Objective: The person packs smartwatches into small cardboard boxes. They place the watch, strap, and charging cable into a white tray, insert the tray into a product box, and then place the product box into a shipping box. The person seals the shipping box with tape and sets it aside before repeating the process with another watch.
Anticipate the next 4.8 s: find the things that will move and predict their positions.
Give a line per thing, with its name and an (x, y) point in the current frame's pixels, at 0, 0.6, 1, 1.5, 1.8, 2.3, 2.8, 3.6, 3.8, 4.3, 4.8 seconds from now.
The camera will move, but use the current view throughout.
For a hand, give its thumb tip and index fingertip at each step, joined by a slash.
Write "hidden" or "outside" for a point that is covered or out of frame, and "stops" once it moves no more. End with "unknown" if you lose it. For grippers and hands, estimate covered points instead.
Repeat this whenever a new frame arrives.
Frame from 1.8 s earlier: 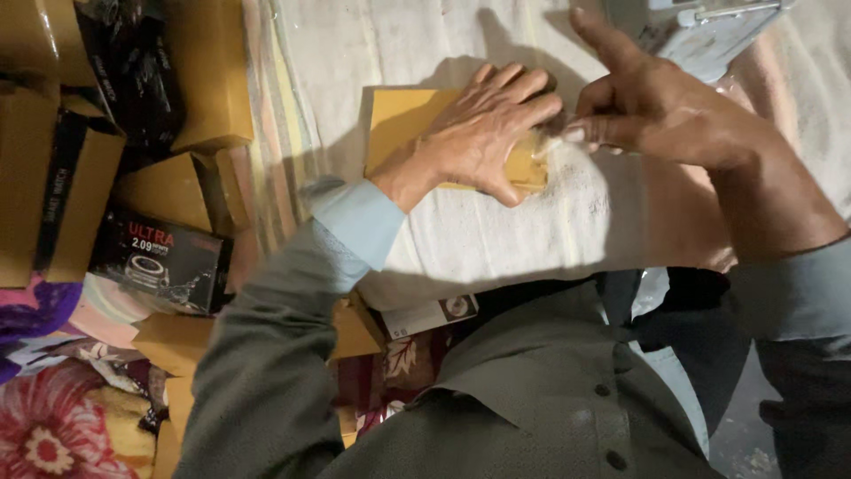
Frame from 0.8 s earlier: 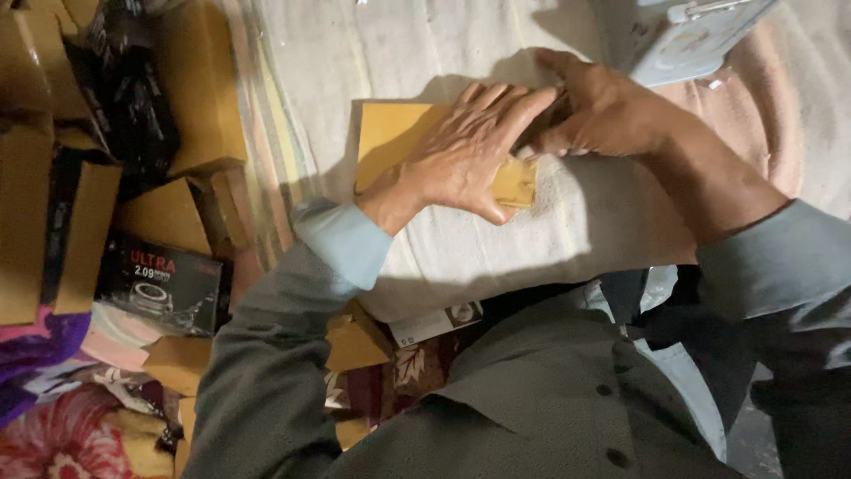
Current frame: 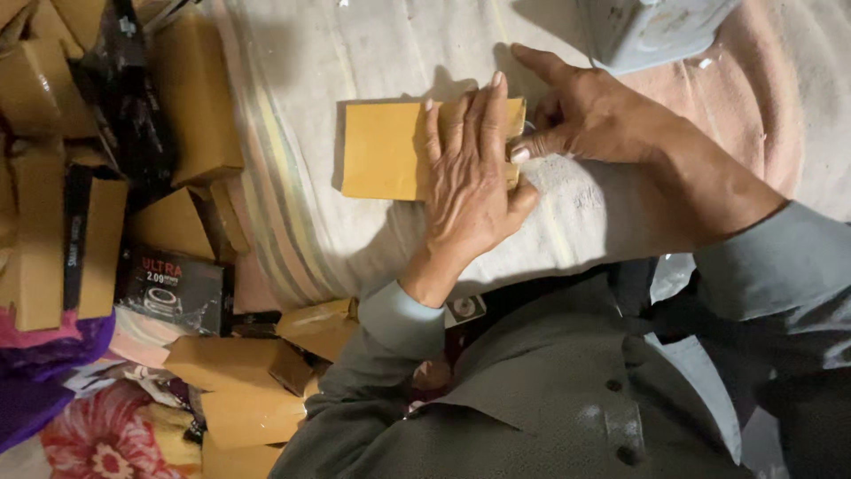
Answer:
small brown cardboard box: (432, 149) (433, 138) (429, 147) (436, 130) (481, 87) (494, 87) (496, 89) (487, 88) (487, 93) (489, 88) (500, 149)
left hand: (525, 183)/(488, 75) (524, 182)/(495, 82) (521, 150)/(506, 105) (413, 96)/(375, 72) (464, 86)/(426, 60) (483, 48)/(448, 54) (475, 68)/(451, 46) (470, 123)/(436, 64) (468, 101)/(384, 61) (416, 80)/(385, 74) (441, 180)/(400, 142)
right hand: (521, 156)/(515, 43) (531, 142)/(516, 100) (535, 131)/(524, 108) (491, 144)/(483, 85) (484, 71)/outside (496, 45)/(532, 17) (509, 47)/(536, 19) (521, 70)/(514, 15) (489, 83)/(531, 0) (550, 7)/outside (548, 148)/(592, 95)

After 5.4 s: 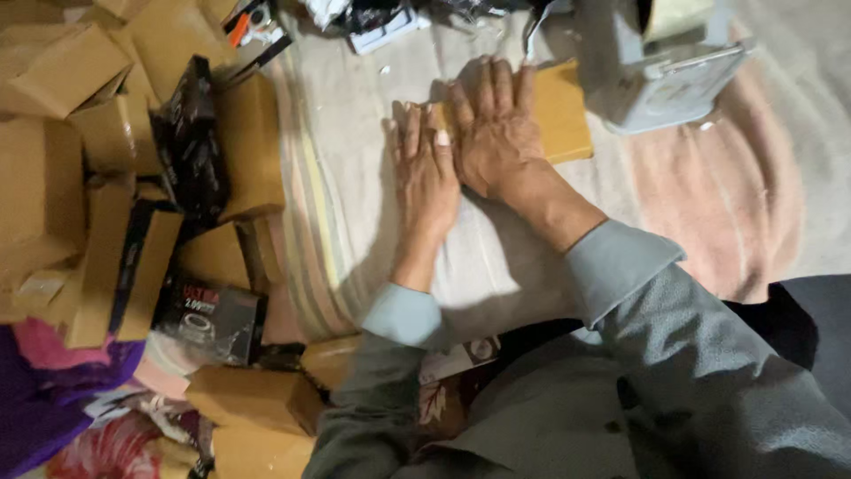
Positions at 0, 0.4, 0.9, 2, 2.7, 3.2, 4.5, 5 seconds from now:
small brown cardboard box: (505, 122) (483, 122) (481, 119) (480, 132) (482, 132) (474, 134) (465, 134) (459, 126)
left hand: (443, 128)/(429, 99) (469, 76)/(443, 83) (410, 121)/(405, 84) (483, 186)/(450, 85) (473, 82)/(458, 80) (458, 114)/(438, 99) (502, 147)/(509, 46) (517, 159)/(513, 54)
right hand: (445, 130)/(453, 76) (489, 84)/(515, 60) (530, 87)/(527, 57) (494, 181)/(491, 73) (495, 89)/(510, 74) (505, 100)/(506, 72) (508, 109)/(510, 61) (526, 150)/(525, 105)

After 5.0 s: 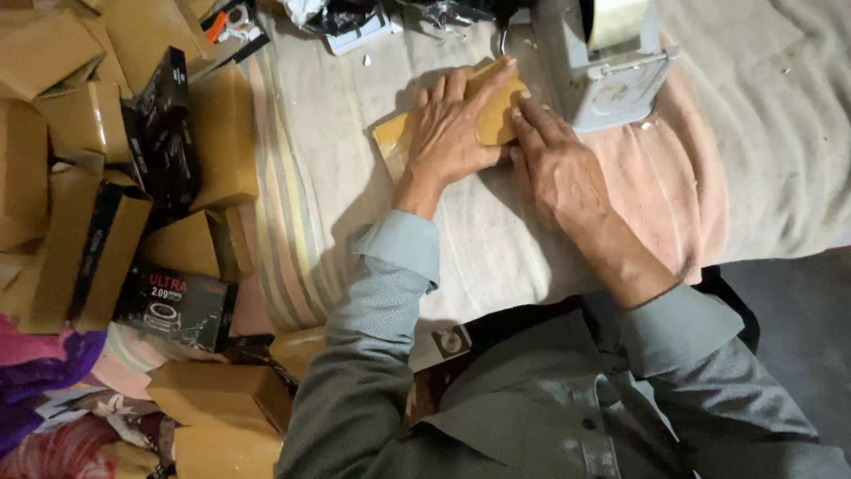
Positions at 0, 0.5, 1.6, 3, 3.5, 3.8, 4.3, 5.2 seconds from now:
small brown cardboard box: (455, 122) (433, 126) (384, 408) stops
black ULTRA smartwatch sleeve: (166, 130) (166, 130) (162, 103) (431, 172) (425, 122) (426, 124) (407, 95) (477, 122)
white-backed smartwatch product box: hidden hidden hidden (474, 218) (452, 187) (457, 185) (437, 169) (484, 198)
left hand: (506, 161)/(506, 63) (478, 157)/(475, 75) (189, 111)/(129, 78) (386, 198)/(395, 160) (324, 119)/(318, 115) (168, 136)/(171, 141) (156, 107)/(145, 112) (447, 136)/(447, 140)
right hand: (516, 150)/(516, 108) (508, 151)/(515, 107) (496, 156)/(498, 130) (484, 170)/(493, 139) (487, 103)/(480, 95) (474, 121)/(474, 113) (421, 215)/(413, 120) (469, 145)/(501, 115)

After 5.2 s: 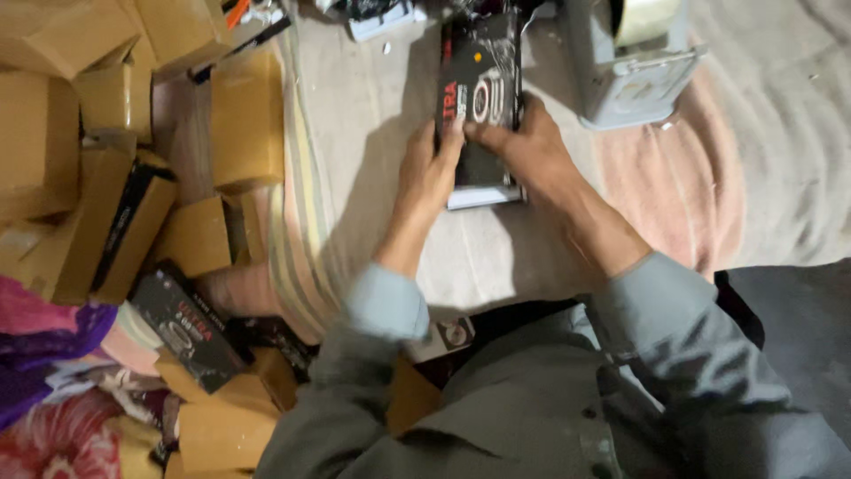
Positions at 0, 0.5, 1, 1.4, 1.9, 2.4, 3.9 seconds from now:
small brown cardboard box: (247, 120) (247, 120) (207, 115) (433, 141) (438, 156) (441, 167) (498, 177)
black ULTRA smartwatch sleeve: (479, 101) (537, 81) (618, 52) (708, 20) hidden hidden hidden
white-backed smartwatch product box: (485, 180) (709, 76) (724, 76) (735, 76) stops
left hand: (448, 116)/(448, 121) (355, 127)/(349, 113) (255, 125)/(177, 90) (429, 211)/(414, 94) (385, 181)/(349, 159) (439, 179)/(394, 143) (494, 78)/(500, 66)
right hand: (471, 124)/(503, 93) (625, 84)/(650, 42) unknown

